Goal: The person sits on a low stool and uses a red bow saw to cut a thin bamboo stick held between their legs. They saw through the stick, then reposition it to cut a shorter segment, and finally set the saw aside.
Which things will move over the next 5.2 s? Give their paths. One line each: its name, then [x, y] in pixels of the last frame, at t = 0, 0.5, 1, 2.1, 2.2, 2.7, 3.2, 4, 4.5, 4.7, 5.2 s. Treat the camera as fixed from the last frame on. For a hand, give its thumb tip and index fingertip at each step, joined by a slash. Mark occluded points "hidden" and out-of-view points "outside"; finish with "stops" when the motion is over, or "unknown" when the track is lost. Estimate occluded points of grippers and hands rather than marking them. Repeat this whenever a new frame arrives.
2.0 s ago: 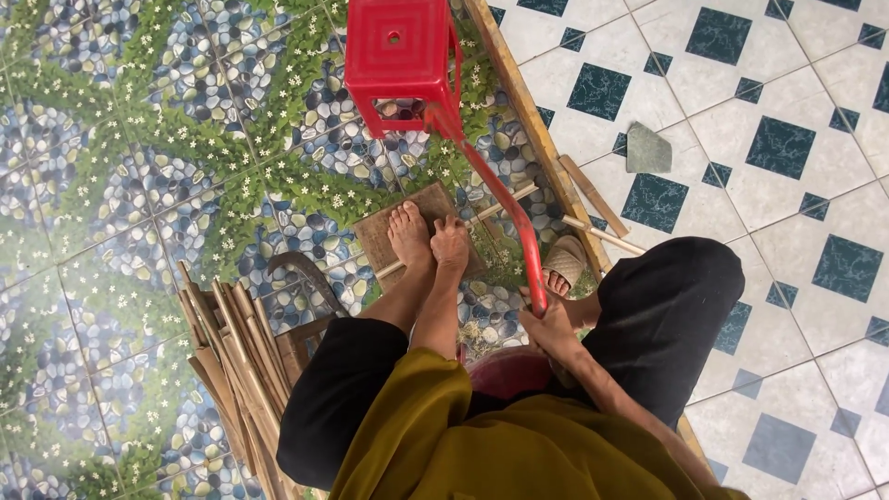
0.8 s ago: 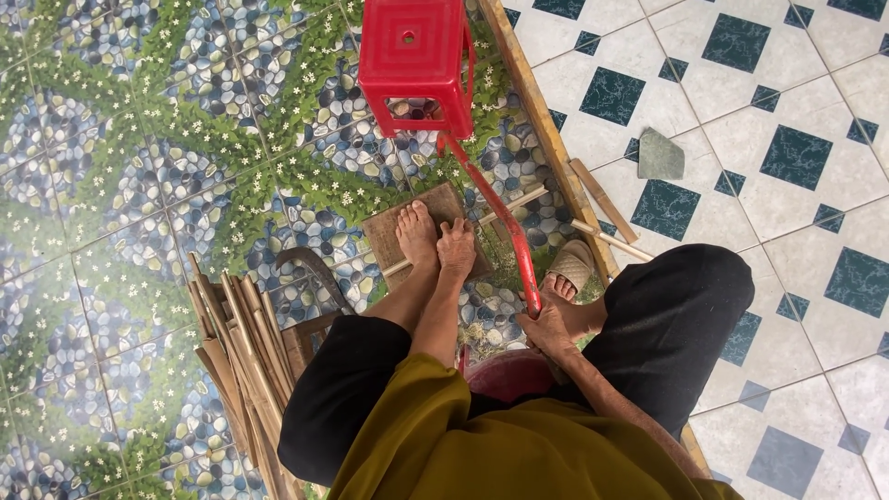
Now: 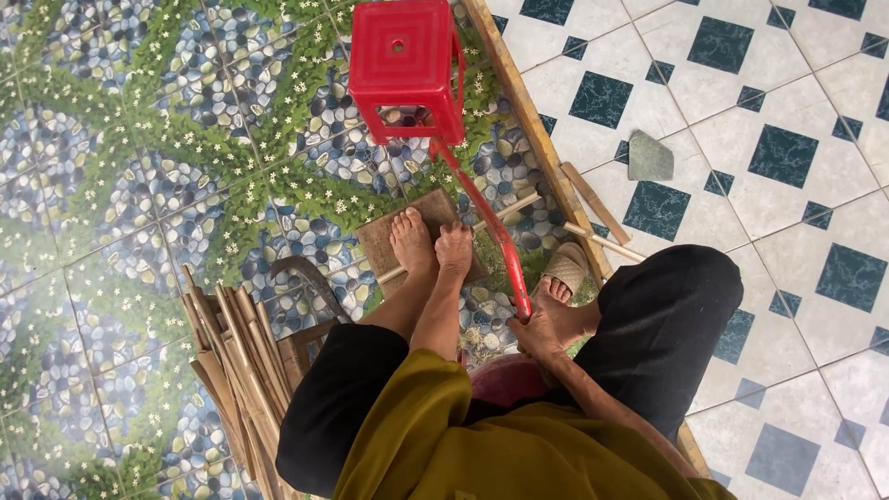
red bow saw: [492, 222] [486, 228] [490, 233] [492, 217] [493, 230] [484, 211] [496, 229] [502, 242] [486, 213] [499, 234] [499, 226]
left hand: [447, 231]/[445, 226] [464, 233]/[464, 232] [434, 232]/[430, 222] [417, 224]/[411, 211] [417, 224]/[411, 212] [417, 224]/[412, 213] [416, 223]/[410, 213] [415, 224]/[410, 211] [435, 230]/[429, 221] [452, 236]/[448, 228] [435, 227]/[429, 215]
right hand: [504, 324]/[505, 310] [507, 324]/[506, 310] [512, 334]/[517, 317] [504, 313]/[504, 296] [507, 324]/[510, 308] [497, 317]/[505, 301] [501, 331]/[510, 311] [510, 341]/[522, 318] [495, 318]/[502, 301] [504, 334]/[509, 310] [503, 325]/[510, 309]

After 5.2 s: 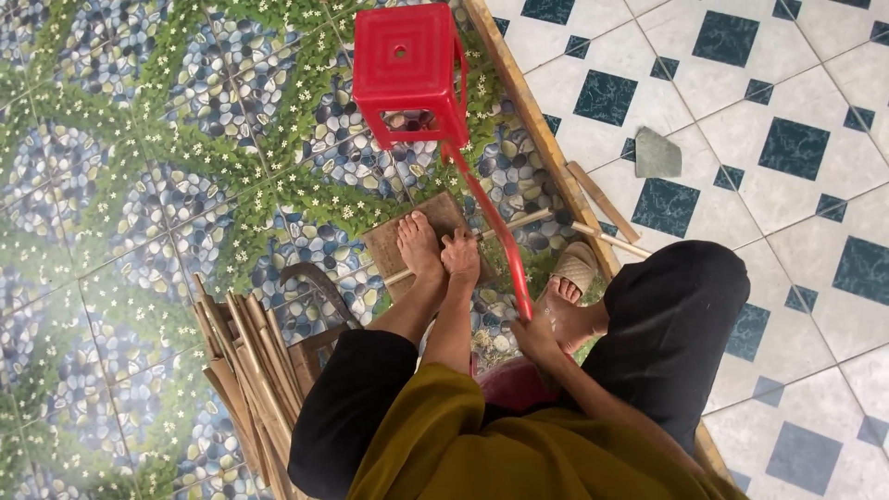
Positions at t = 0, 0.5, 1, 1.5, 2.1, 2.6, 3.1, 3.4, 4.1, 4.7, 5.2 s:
red bow saw: [497, 226] [532, 218] [562, 201] [574, 178] [567, 217] [491, 328] [493, 324] [483, 316] [395, 176] [409, 150] [411, 155]
thin bamboo stick: [468, 244] [430, 259] [428, 255] [446, 171] [452, 245] [430, 267] [455, 277] [482, 277] [391, 293] stops
left hand: [434, 231]/[426, 219] [469, 241]/[460, 236] [423, 227]/[414, 219] [460, 160]/[455, 161] [455, 219]/[451, 205] [415, 220]/[419, 213] [419, 223]/[433, 205] [452, 223]/[462, 204] [334, 252]/[334, 239] [303, 256]/[308, 246] [333, 240]/[344, 234]
right hand: [508, 326]/[514, 309] [532, 328]/[535, 342] [550, 328]/[558, 347] [557, 320]/[554, 325] [583, 368]/[580, 340] [574, 403]/[570, 347] [574, 397]/[568, 343] [575, 392]/[571, 342] [465, 273]/[476, 238] [448, 260]/[459, 229] [484, 248]/[465, 250]

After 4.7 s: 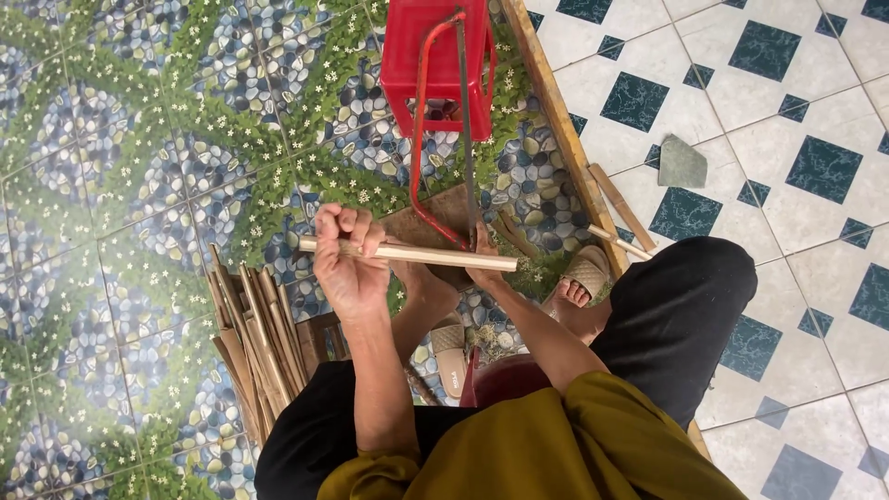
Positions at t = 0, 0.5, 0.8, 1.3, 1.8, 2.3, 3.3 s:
thin bamboo stick: [408, 254] [405, 260] [466, 261] [487, 251] [466, 280] [435, 291] [455, 283]
short pale bamboo stick: [621, 244] [621, 244] [621, 244] [621, 244] [621, 244] [662, 258] hidden
left hand: [325, 219]/[331, 209] [357, 207]/[368, 201] [441, 207]/[449, 207] [474, 224]/[499, 224] [456, 244]/[467, 247] [425, 259]/[436, 260] [439, 253]/[450, 255]
right hand: [462, 247]/[476, 217] [500, 237]/[481, 237] [503, 308]/[491, 289] [710, 218]/[705, 215] [627, 270]/[634, 248] [630, 233]/[647, 211] [629, 220]/[640, 205]

